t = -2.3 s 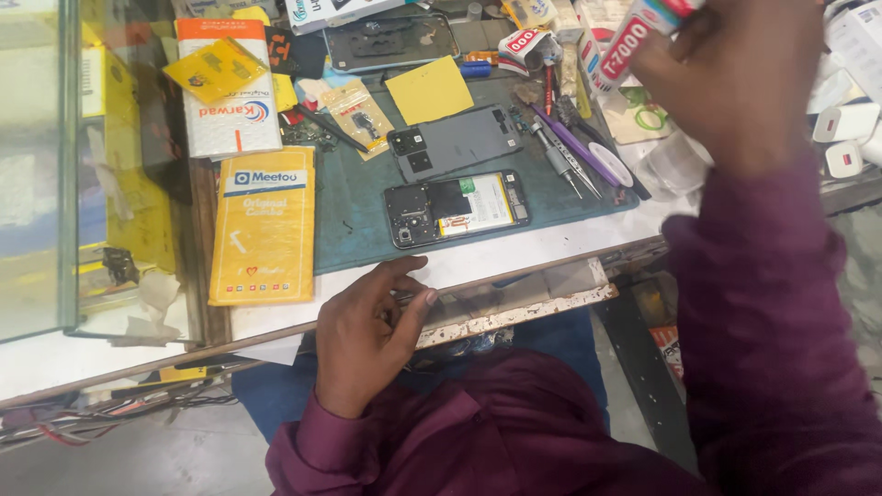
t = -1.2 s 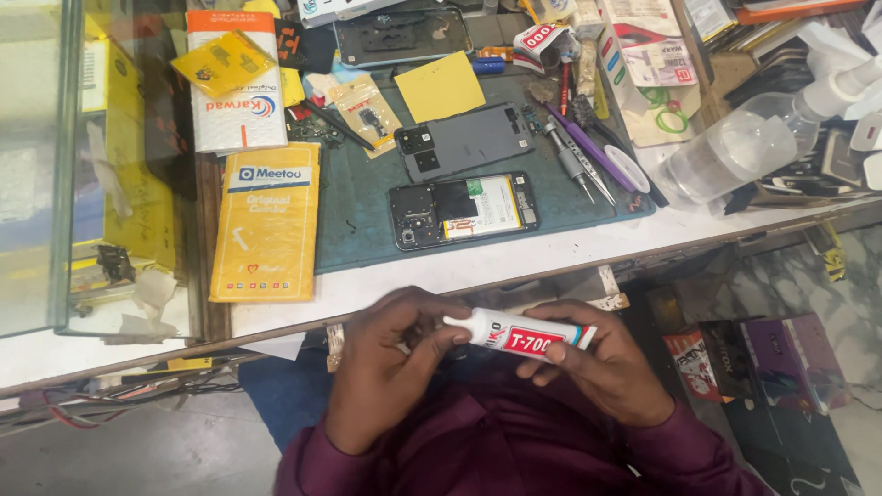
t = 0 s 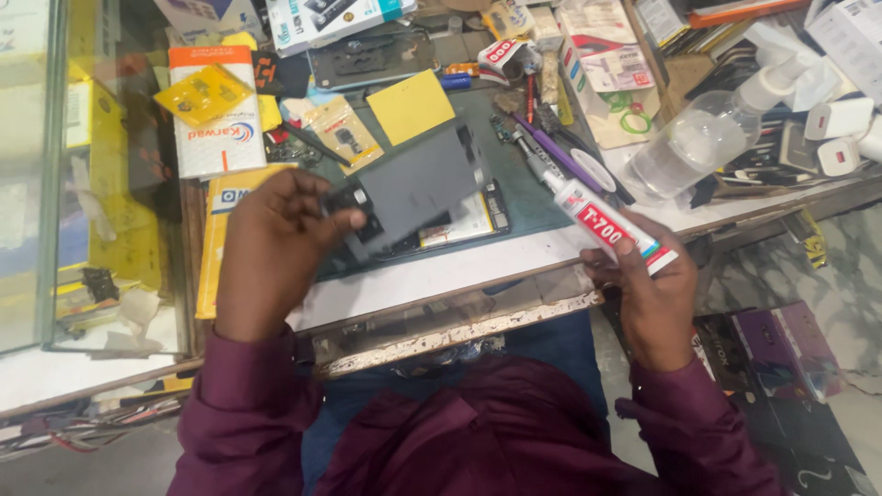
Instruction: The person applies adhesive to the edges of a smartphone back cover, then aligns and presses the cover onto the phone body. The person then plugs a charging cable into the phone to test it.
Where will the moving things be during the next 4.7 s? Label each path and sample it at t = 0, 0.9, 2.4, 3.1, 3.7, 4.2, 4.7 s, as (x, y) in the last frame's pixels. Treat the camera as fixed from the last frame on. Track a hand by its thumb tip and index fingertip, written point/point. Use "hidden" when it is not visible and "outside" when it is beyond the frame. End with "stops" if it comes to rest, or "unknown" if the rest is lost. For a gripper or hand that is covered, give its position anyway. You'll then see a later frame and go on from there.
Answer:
white and red T-7000 glue tube: (606, 226) (547, 188) (513, 326) (543, 291) (553, 287) (560, 263) (551, 186)
grey phone back cover: (407, 190) (414, 236) (431, 233) (431, 233) (445, 227) (450, 241) (455, 260)
small white glue cap: (551, 179) (489, 160) (436, 314) (321, 249) hidden hidden (309, 250)
left hand: (362, 218)/(336, 193) (368, 231)/(368, 213) (433, 327)/(412, 337) (327, 258)/(317, 235) (407, 279)/(375, 181) (424, 293)/(386, 224) (443, 313)/(391, 233)
right hand: (626, 238)/(624, 213) (550, 193)/(557, 170) (539, 335)/(525, 305) (566, 304)/(552, 275) (574, 300)/(561, 272) (590, 267)/(562, 256) (596, 216)/(573, 222)

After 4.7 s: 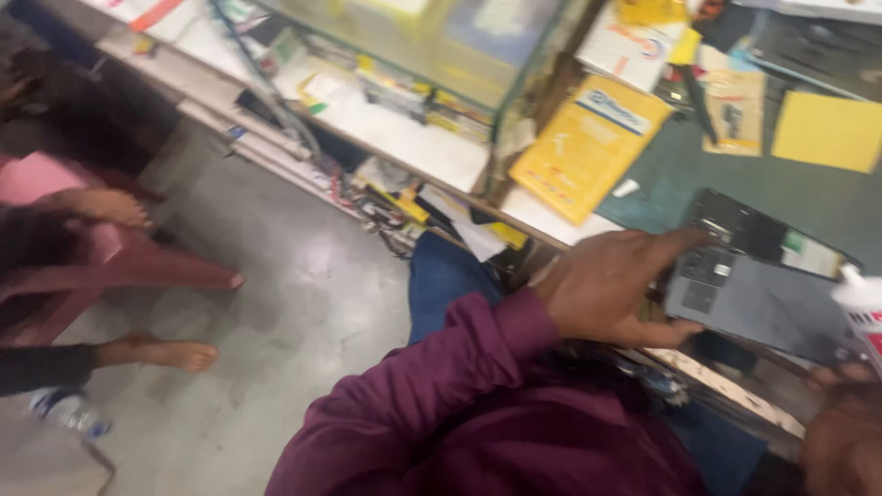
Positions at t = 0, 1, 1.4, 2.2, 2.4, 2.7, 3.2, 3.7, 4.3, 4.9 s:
white and red T-7000 glue tube: (865, 314) (832, 335) (792, 321) (771, 313) (771, 311) (771, 313) (778, 314) (784, 319) (792, 324) (799, 326)
grey phone back cover: (765, 303) (756, 287) (755, 290) (753, 292) (752, 292) (752, 292) (750, 292) stops
left hand: (692, 334)/(711, 230) (679, 338)/(692, 230) (671, 329)/(696, 227) (668, 330)/(694, 227) (669, 330)/(693, 225) (667, 330)/(692, 226) (665, 327)/(687, 227) stops
right hand: outside/(853, 367) (879, 366)/(856, 333) (828, 340)/(805, 314) (800, 330)/(784, 307) (798, 328)/(787, 305) (800, 326)/(788, 306) (807, 330)/(793, 309) (810, 333)/(798, 314) (824, 339)/(809, 320) (832, 342)/(815, 325)

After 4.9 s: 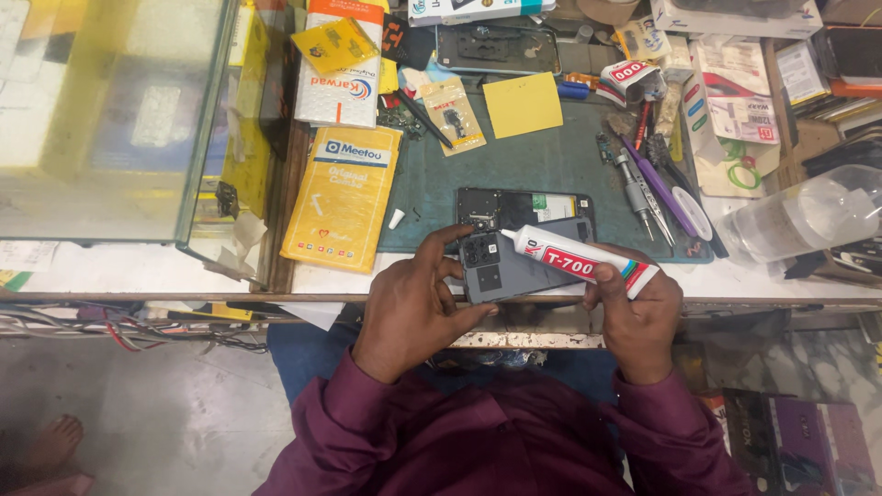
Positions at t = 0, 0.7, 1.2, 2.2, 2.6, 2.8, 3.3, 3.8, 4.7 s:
white and red T-7000 glue tube: (580, 260) (590, 263) (601, 263) (618, 261) (634, 260) (640, 261) (648, 260) (657, 263) (659, 285)
right hand: (601, 264)/(590, 252) (609, 265)/(597, 256) (620, 266)/(610, 255) (637, 264)/(627, 260) (652, 264)/(641, 261) (660, 265)/(650, 260) (669, 265)/(661, 260) (677, 268)/(667, 267) (680, 289)/(669, 284)

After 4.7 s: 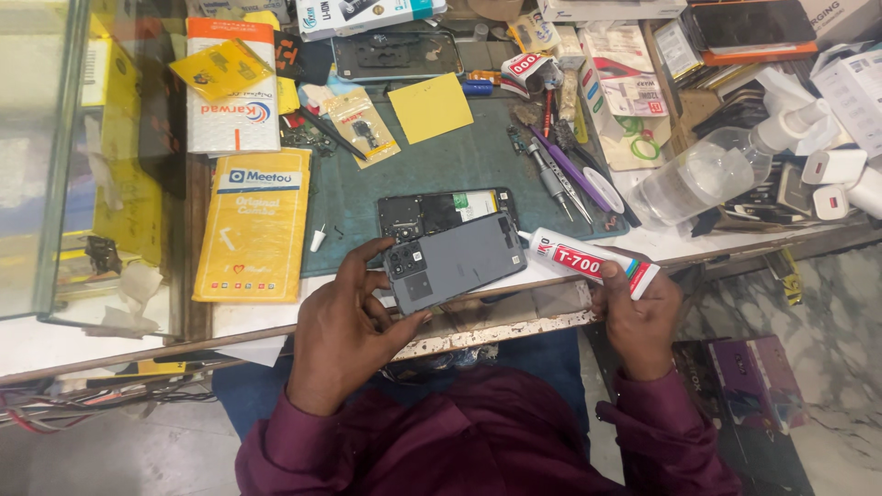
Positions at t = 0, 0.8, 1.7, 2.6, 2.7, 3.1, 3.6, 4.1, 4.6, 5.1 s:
white and red T-7000 glue tube: (588, 262) (598, 281) (601, 299) (590, 306) (585, 307) (581, 308) (572, 310) (564, 314) (553, 317) (546, 320)
right hand: (606, 262)/(598, 259) (614, 281)/(607, 282) (620, 302)/(610, 298) (607, 309)/(600, 302) (604, 311)/(595, 302) (600, 312)/(594, 308) (591, 314)/(585, 308) (583, 318)/(574, 307) (571, 320)/(561, 310) (564, 322)/(554, 312)

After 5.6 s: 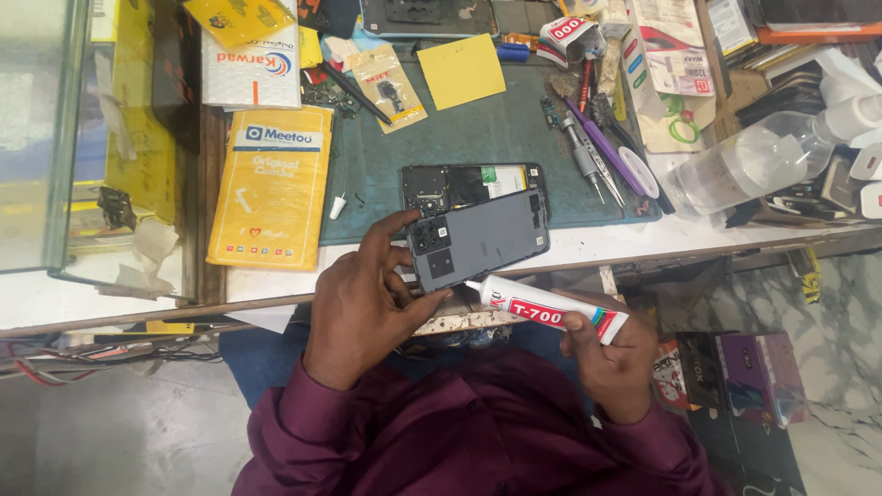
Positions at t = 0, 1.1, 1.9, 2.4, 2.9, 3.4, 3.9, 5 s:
white and red T-7000 glue tube: (550, 309) (528, 314) (522, 307) (520, 298) (518, 289) (514, 281) (511, 273) (546, 245)
left hand: (443, 297)/(408, 211) (451, 312)/(418, 215) (446, 312)/(419, 216) (451, 310)/(420, 218) (456, 313)/(419, 217) stops
right hand: (567, 312)/(558, 301) (550, 318)/(541, 299) (541, 309)/(530, 296) (540, 297)/(528, 285) (536, 290)/(526, 280) (531, 284)/(522, 275) (529, 275)/(520, 260) (580, 253)/(559, 236)

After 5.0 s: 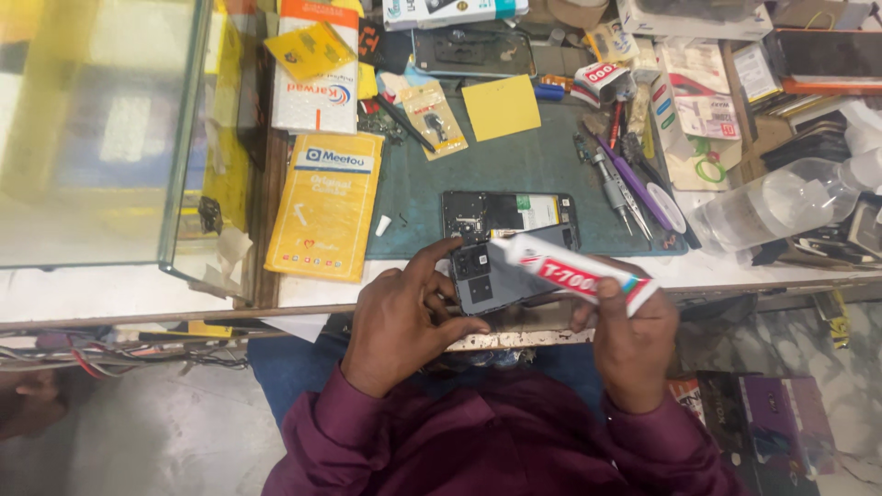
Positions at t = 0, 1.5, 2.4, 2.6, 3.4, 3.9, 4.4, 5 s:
white and red T-7000 glue tube: (575, 271) (621, 290) (562, 327) (561, 328) (562, 325) (564, 330) (567, 348) (574, 341)
grey phone back cover: (513, 269) (512, 228) stops
small white glue cap: (383, 225) hidden (476, 311) (475, 312) (489, 313) (489, 319) (494, 323) (500, 324)
left hand: (487, 333)/(455, 239) (391, 228)/(390, 219) (468, 299)/(485, 292) (468, 301)/(484, 294) (476, 304)/(491, 300) stops
right hand: (609, 280)/(588, 263) (662, 302)/(633, 304) (617, 324)/(572, 321) (614, 323)/(570, 318) (613, 323)/(573, 316) (614, 332)/(575, 318) (594, 373)/(587, 334) (614, 363)/(592, 327)

